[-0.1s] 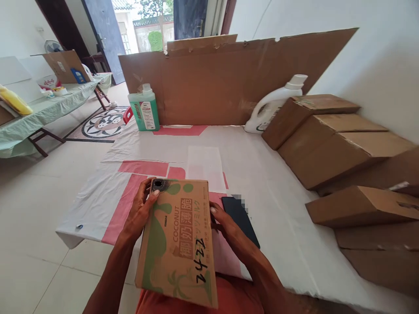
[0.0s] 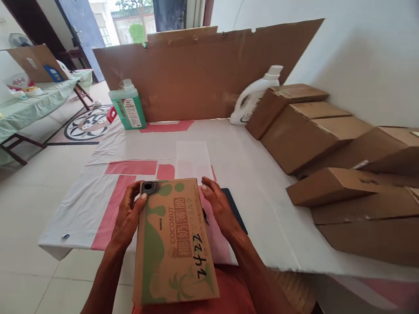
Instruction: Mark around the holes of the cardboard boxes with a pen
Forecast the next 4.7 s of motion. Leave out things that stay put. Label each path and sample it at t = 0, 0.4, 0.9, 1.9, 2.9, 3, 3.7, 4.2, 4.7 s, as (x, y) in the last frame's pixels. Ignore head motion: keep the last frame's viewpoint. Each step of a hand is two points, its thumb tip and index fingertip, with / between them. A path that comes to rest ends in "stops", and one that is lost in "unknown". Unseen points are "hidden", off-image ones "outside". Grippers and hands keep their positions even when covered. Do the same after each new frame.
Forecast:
green-printed coconut cardboard box: (174, 240) (173, 253) (171, 259) (180, 256) (180, 249) (181, 249) (181, 252) (176, 250) (178, 248)
pen with black grip: (205, 215) (205, 215) (205, 215) (212, 185) (185, 234) (189, 235) (212, 205) (253, 180) (198, 183)
left hand: (146, 191)/(146, 185) (141, 196)/(139, 189) (133, 206)/(133, 198) (154, 213)/(148, 195) (175, 233)/(169, 193) (174, 233)/(169, 193) (172, 226)/(166, 190) (155, 210)/(148, 192) (155, 208)/(146, 192)

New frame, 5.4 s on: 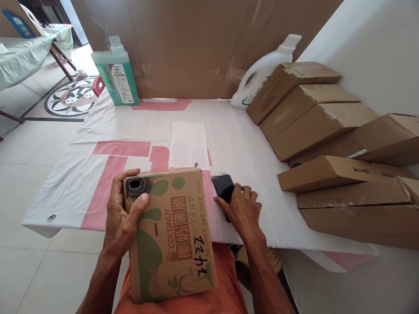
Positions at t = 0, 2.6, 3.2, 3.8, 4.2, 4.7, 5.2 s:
green-printed coconut cardboard box: (170, 234) (171, 237) (177, 237) (183, 237) (182, 237) (170, 231) (163, 213)
black smartphone: (225, 192) (139, 244) (249, 215) (235, 210) (235, 208) (233, 202) (233, 202)
left hand: (147, 191)/(137, 173) (160, 200)/(151, 174) (158, 193)/(150, 172) (161, 191)/(153, 171) (161, 191)/(152, 171) (130, 194)/(135, 167) (117, 210)/(142, 199)
right hand: (219, 194)/(231, 187) (207, 195)/(169, 207) (278, 186)/(245, 181) (235, 195)/(237, 209) (236, 198)/(239, 203) (219, 218)/(215, 195) (218, 256)/(195, 199)

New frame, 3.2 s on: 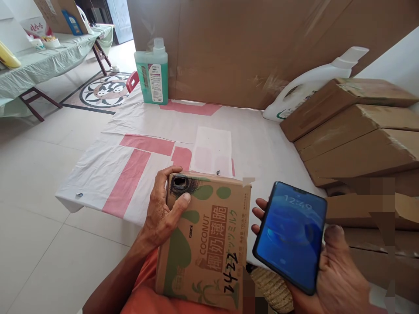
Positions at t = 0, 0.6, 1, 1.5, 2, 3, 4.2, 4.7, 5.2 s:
green-printed coconut cardboard box: (203, 240) (204, 240) (204, 240) (196, 230) (185, 211) (157, 141) hidden (150, 91) (150, 91)
black smartphone: (290, 236) (259, 227) (257, 225) (255, 220) stops
left hand: (189, 193)/(181, 171) (193, 191)/(184, 169) (193, 192)/(183, 170) (160, 188)/(165, 163) (143, 201)/(163, 195) (149, 154)/(144, 152) unknown
right hand: (329, 212)/(281, 198) (262, 211)/(260, 226) (261, 215)/(262, 221) (245, 231)/(237, 207) (246, 270)/(218, 206) (171, 169)/(174, 152) (213, 150)/(208, 153) outside outside

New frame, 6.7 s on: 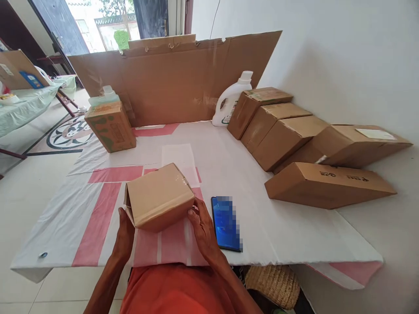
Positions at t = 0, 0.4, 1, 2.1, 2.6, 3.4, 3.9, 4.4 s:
plain taped cardboard box with corner hole: (159, 199) (175, 204) (171, 215) (156, 217) (152, 207) (156, 201) (157, 197) (161, 197)
left hand: (130, 209)/(140, 199) (146, 215)/(155, 217) (148, 228)/(148, 211) (130, 233)/(119, 204) (129, 217)/(116, 193) (120, 214)/(123, 204) (124, 218)/(124, 206) (127, 216)/(127, 205)
right hand: (189, 209)/(187, 196) (194, 202)/(186, 197) (183, 200)/(169, 201) (176, 204)/(167, 198) (175, 211)/(168, 196) (176, 204)/(173, 198) (166, 213)/(174, 187) (169, 208)/(173, 191)

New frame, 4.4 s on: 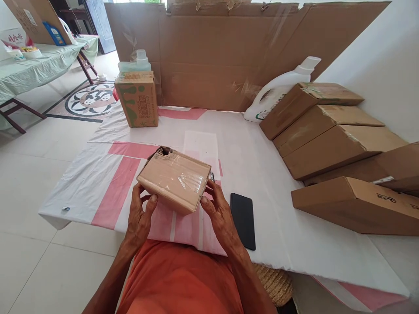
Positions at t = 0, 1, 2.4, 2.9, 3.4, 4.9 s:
plain taped cardboard box with corner hole: (174, 180) (177, 185) (175, 218) (180, 204) (200, 191) (169, 221)
left hand: (154, 192)/(150, 181) (151, 190)/(151, 191) unknown
right hand: (201, 194)/(200, 177) (204, 184)/(192, 172) (181, 202)/(189, 174) (198, 172)/(184, 171) (204, 182)/(191, 186) (206, 231)/(209, 268)

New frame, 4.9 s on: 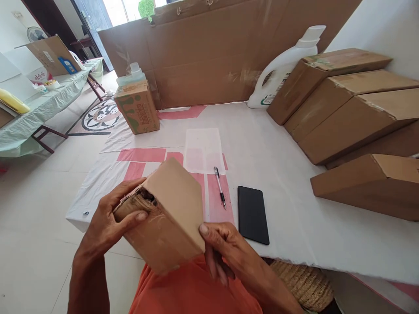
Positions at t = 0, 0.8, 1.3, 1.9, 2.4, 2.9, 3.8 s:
plain taped cardboard box with corner hole: (164, 215) (182, 252) (175, 253) (181, 255) (178, 258) (180, 257) (176, 254)
left hand: (147, 206)/(149, 183) (180, 213)/(170, 205) (180, 211)/(168, 189) (180, 200)/(176, 206) (175, 202)/(177, 200) (175, 201)/(176, 197) (163, 209)/(171, 211)
right hand: (198, 223)/(208, 259) (193, 216)/(188, 210) (184, 220)/(181, 216) (186, 210)/(187, 209) (192, 200)/(184, 207) (194, 201)/(183, 204) (182, 204)/(178, 208)

